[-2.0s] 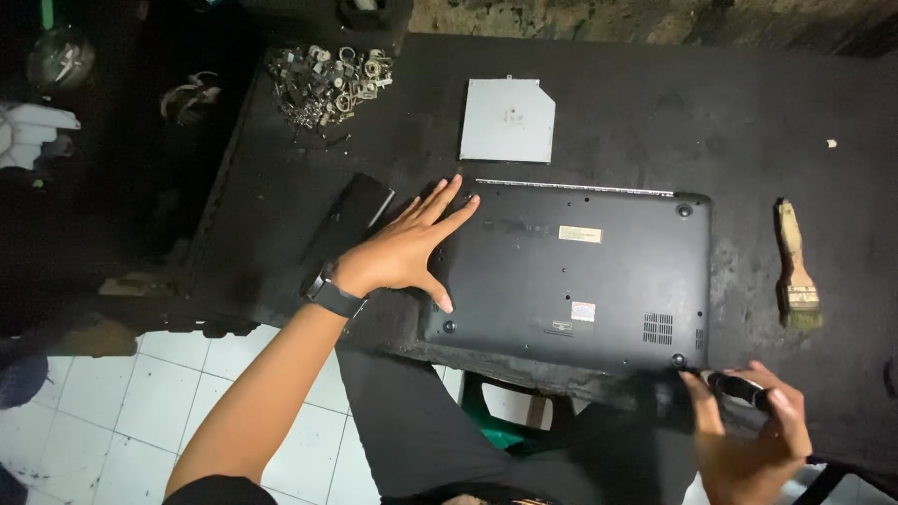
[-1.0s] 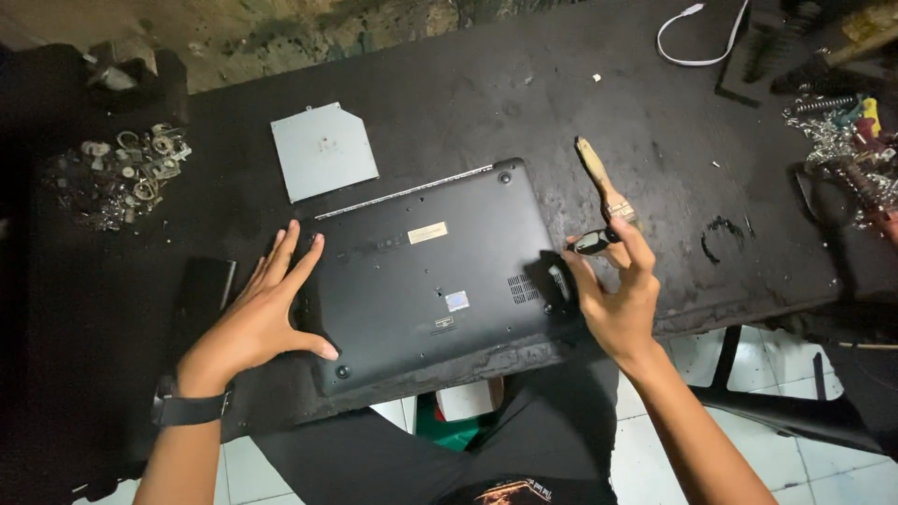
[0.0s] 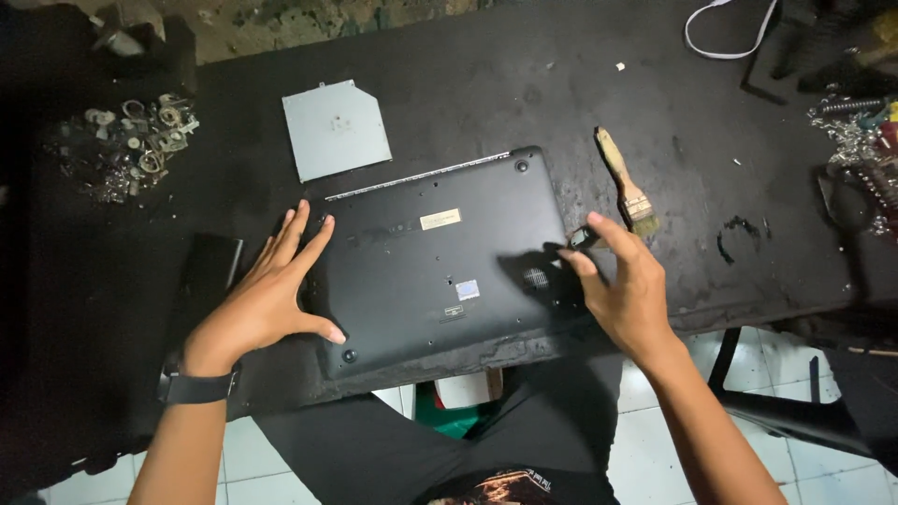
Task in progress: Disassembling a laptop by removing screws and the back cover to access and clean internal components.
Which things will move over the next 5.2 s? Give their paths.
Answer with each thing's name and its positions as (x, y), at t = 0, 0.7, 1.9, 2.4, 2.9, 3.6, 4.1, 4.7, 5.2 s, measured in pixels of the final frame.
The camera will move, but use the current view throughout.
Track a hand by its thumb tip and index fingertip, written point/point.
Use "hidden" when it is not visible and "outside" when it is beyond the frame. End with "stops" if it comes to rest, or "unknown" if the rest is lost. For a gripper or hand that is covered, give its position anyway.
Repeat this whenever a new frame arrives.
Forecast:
black and silver screwdriver: (579, 238) (561, 113) (550, 118) (523, 172) (336, 426) (285, 488) (292, 478) (287, 479) (263, 504)
black laptop back cover: (448, 265) (448, 265) (448, 265) (448, 265) (448, 265) (447, 264) (450, 264) (444, 267) (497, 258)
left hand: (340, 341)/(331, 218) (340, 342)/(330, 218) (341, 345)/(325, 220) (337, 345)/(321, 240) (374, 433)/(397, 434) (296, 483)/(312, 486) (299, 476)/(314, 483) (295, 477)/(311, 481) (275, 499)/(298, 498)
right hand: (570, 256)/(597, 222) (541, 136)/(586, 71) (544, 146)/(569, 79) (528, 189)/(551, 122) (332, 462)/(295, 418) (265, 311)/(300, 284) (270, 287)/(303, 278) (246, 287)/(289, 278) (288, 158)/(396, 187)

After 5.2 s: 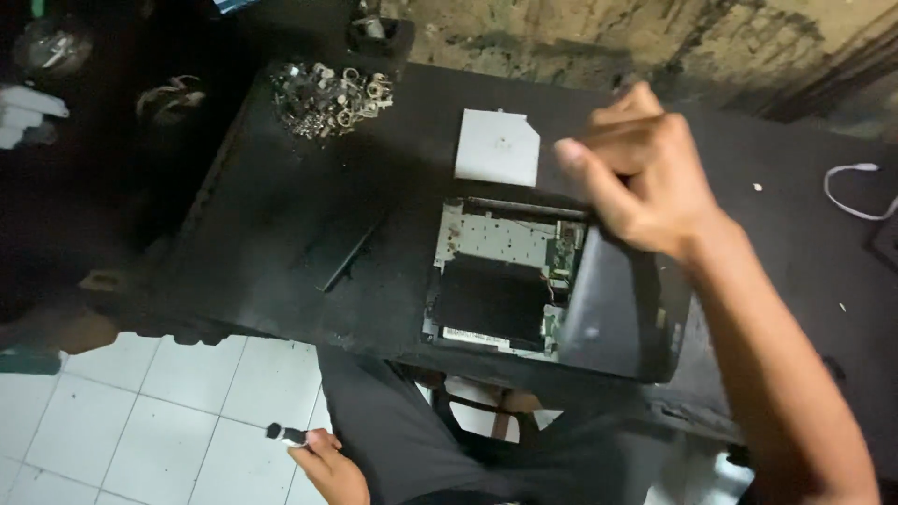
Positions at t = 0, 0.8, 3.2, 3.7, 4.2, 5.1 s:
black and silver screwdriver: (295, 436) (446, 422) hidden hidden (319, 429) (430, 264)
black laptop back cover: (629, 295) (669, 449) hidden hidden (565, 91) (565, 91)
left hand: (307, 436)/(324, 445) (505, 486)/(458, 466) unknown
right hand: (569, 147)/(625, 197) (486, 364)/(532, 389) unknown

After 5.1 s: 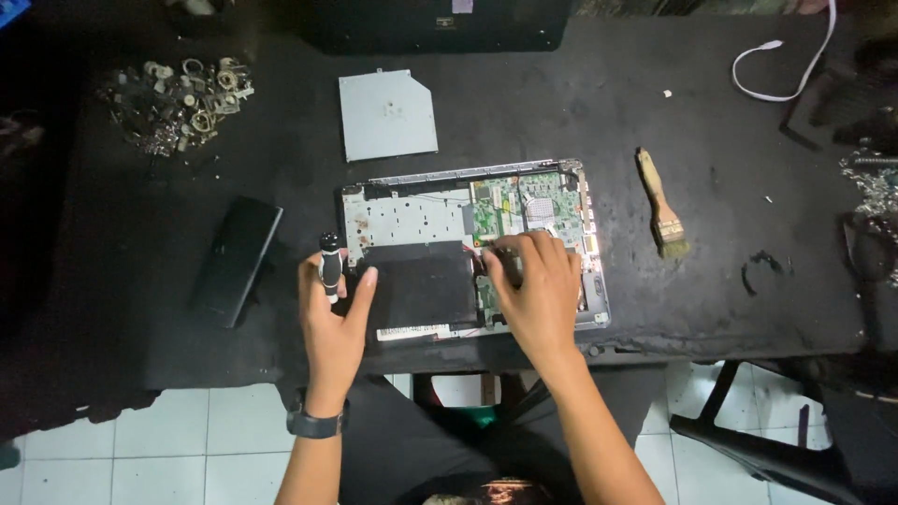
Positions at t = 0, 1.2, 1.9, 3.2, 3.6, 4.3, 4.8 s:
black and silver screwdriver: (331, 269) (348, 272) (347, 273) (347, 267) (325, 270) (326, 271) (311, 276)
black laptop battery: (418, 285) (418, 285) (418, 285) (418, 285) (415, 286) (478, 37) (485, 65)
left hand: (371, 275)/(345, 260) (387, 276)/(358, 268) (387, 278)/(360, 269) (370, 273)/(351, 258) (347, 269)/(337, 253) (353, 275)/(338, 279) (325, 284)/(335, 266)
right hand: (490, 257)/(501, 248) (492, 248)/(491, 247) (492, 250)/(492, 248) (455, 236)/(457, 227) (416, 295)/(417, 244) (488, 26)/(494, 9) (482, 39)/(484, 38)

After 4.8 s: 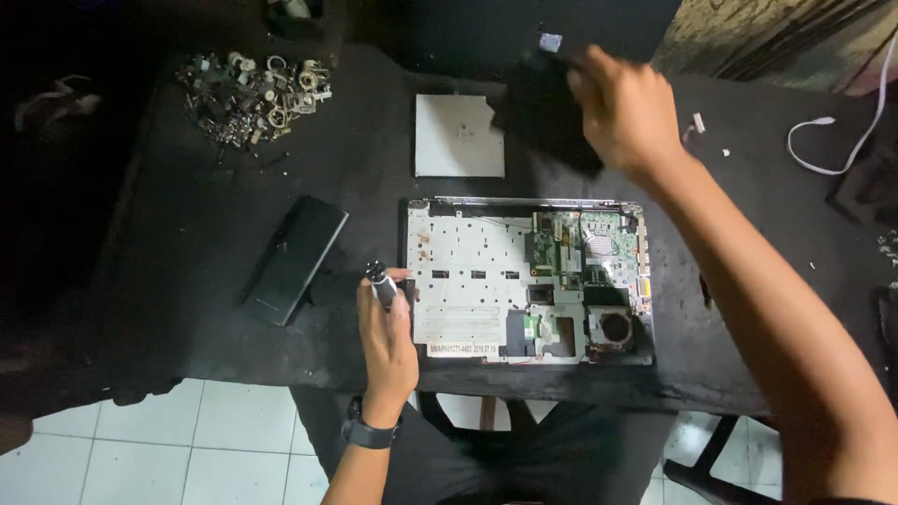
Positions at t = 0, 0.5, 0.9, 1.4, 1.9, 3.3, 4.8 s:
black and silver screwdriver: (382, 286) (531, 303) (553, 324) stops
black laptop battery: (575, 105) (593, 353) (582, 351) (505, 336) (503, 300) (503, 318) (501, 323)
wooden-handled paintbrush: (704, 290) (704, 290) (704, 290) (715, 244) (727, 275) (560, 271) (564, 385)
left hand: (400, 297)/(408, 280) (511, 301)/(504, 283) (525, 354)/(506, 315) (447, 333)/(461, 322) (496, 306)/(485, 277) (404, 312)/(479, 274) (475, 298)/(474, 269)
right hand: (580, 82)/(581, 81) (621, 312)/(597, 310) (604, 306)/(585, 301) (710, 244)/(751, 254) (735, 263)/(719, 276) (539, 293)/(534, 292) (554, 390)/(553, 385)

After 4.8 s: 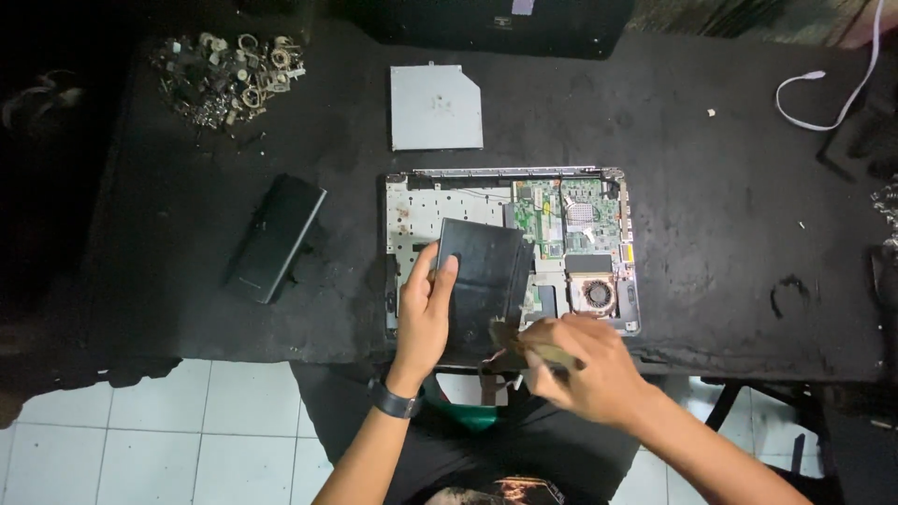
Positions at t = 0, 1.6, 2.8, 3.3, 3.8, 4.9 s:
black laptop battery: (481, 292) (463, 285) (489, 321) (470, 302) (477, 299) (492, 296)
wooden-handled paintbrush: (537, 346) (631, 314) (660, 253) (651, 287) (606, 306) (597, 338)
left hand: (451, 266)/(453, 239) (436, 293)/(393, 255) (453, 315)/(429, 276) (434, 305)/(402, 272) (454, 314)/(409, 277) (492, 323)/(480, 331)
right hand: (533, 354)/(532, 349) (624, 321)/(619, 321) (670, 244)/(655, 245) (646, 292)/(627, 293) (604, 308)/(600, 316) (581, 349)/(576, 331)

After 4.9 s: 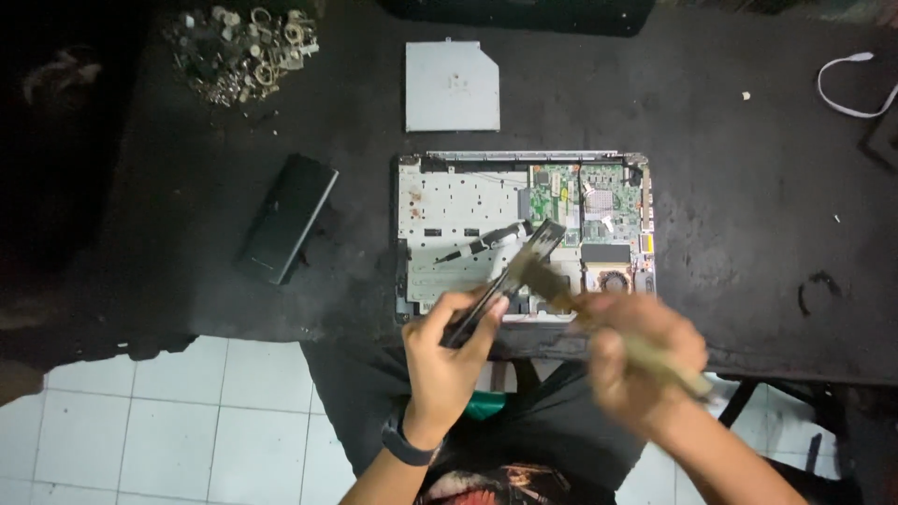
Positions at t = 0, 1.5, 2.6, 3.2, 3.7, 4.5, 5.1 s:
black laptop battery: (502, 283) (482, 277) (518, 289) (512, 302) (516, 302) (507, 308) (515, 303)
wooden-handled paintbrush: (610, 331) (695, 286) (571, 329) (579, 287) (600, 237) (556, 280) (611, 259)
left hand: (502, 311)/(489, 319) (450, 301)/(419, 260) (443, 263)/(458, 248) (431, 246)/(511, 269) (424, 253)/(496, 274) (422, 256)/(499, 256) (463, 263)/(474, 255)
right hand: (593, 342)/(589, 322) (687, 263)/(672, 265) (579, 319)/(565, 347) (561, 299)/(560, 310) (584, 261)/(583, 278) (549, 271)/(540, 289) (611, 252)/(606, 251)

